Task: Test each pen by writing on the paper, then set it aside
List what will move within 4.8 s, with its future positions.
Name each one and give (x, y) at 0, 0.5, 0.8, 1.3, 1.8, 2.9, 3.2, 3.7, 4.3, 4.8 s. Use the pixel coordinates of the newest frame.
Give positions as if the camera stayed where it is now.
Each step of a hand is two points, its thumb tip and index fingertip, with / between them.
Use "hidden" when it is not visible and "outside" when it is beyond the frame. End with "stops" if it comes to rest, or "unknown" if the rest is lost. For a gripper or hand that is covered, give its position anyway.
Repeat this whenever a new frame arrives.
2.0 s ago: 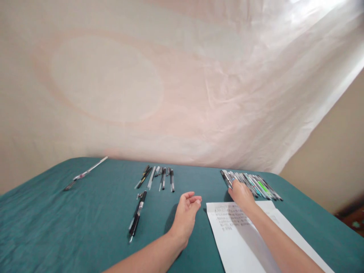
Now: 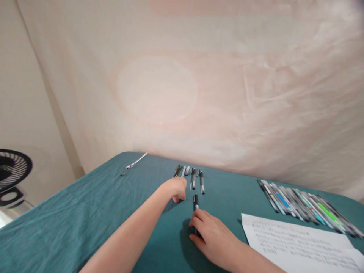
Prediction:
black retractable pen: (196, 212) (218, 215) (221, 215) (227, 220) (233, 217) (234, 220) stops
thin ink refill: hidden hidden (212, 207) (221, 214) (225, 201) (213, 181) (220, 186) hidden hidden hidden
left hand: (188, 201)/(186, 199) (202, 204)/(201, 204) (201, 206)/(203, 200) (221, 229)/(220, 225) (230, 204)/(224, 204) (214, 174)/(211, 177) (223, 185)/(218, 186) (219, 177)/(215, 180) (223, 182)/(220, 184) (230, 189)/(225, 188)
right hand: (194, 236)/(191, 230) (222, 233)/(216, 230) (222, 222)/(219, 210) (234, 229)/(227, 222) (230, 217)/(226, 209) (228, 216)/(227, 218) (229, 215)/(227, 214) stops

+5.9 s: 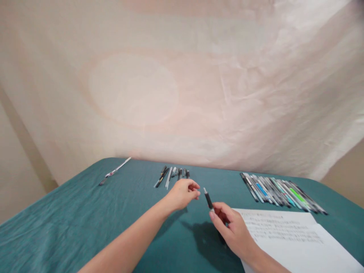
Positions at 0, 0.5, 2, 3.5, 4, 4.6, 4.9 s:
black retractable pen: (217, 218) (216, 218) (220, 215) (222, 213) stops
small silver pen tip cone: (198, 193) (202, 186) (207, 191) (206, 189) (206, 189) stops
left hand: (201, 195)/(203, 192) (206, 184)/(203, 183) (210, 190)/(210, 191) (208, 188)/(210, 187) (208, 188)/(210, 188) (207, 186)/(209, 185) (206, 185)/(208, 184)
right hand: (212, 215)/(210, 214) (211, 215)/(210, 215) (214, 211)/(214, 211) (212, 207)/(219, 209) (218, 203)/(213, 209) (218, 203)/(212, 209) (214, 205)/(216, 210)

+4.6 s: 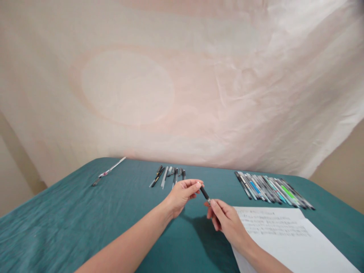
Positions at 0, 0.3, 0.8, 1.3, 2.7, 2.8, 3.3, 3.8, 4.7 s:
black retractable pen: (216, 209) (215, 209) (215, 208) (215, 208) (215, 208) (215, 208) (217, 208) (217, 208) (228, 195)
small silver pen tip cone: (200, 187) (199, 185) (200, 185) (199, 184) (200, 184) (200, 184) (202, 188) (201, 189) (205, 193)
left hand: (202, 184)/(204, 184) (201, 184)/(203, 183) (201, 183)/(203, 183) (200, 182)/(202, 182) (201, 182)/(203, 183) (201, 183)/(204, 184) (204, 186)/(205, 187) (203, 185)/(202, 187) (206, 190)/(205, 194)
right hand: (212, 201)/(207, 208) (209, 203)/(211, 208) (209, 203)/(211, 208) (210, 203)/(210, 207) (212, 201)/(208, 209) (213, 202)/(209, 209) (227, 193)/(216, 200) (231, 191)/(222, 197) (218, 195)/(214, 190)

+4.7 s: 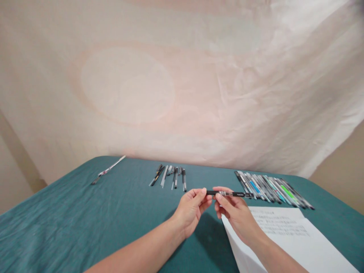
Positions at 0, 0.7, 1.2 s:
black retractable pen: (229, 194) (274, 226) (286, 233)
small silver pen tip cone: (205, 193) (243, 219) (254, 231)
left hand: (206, 189)/(205, 193) (248, 272)/(245, 256) (248, 272)/(248, 254)
right hand: (218, 195)/(214, 190) (255, 221)/(249, 218) (260, 227)/(265, 236)

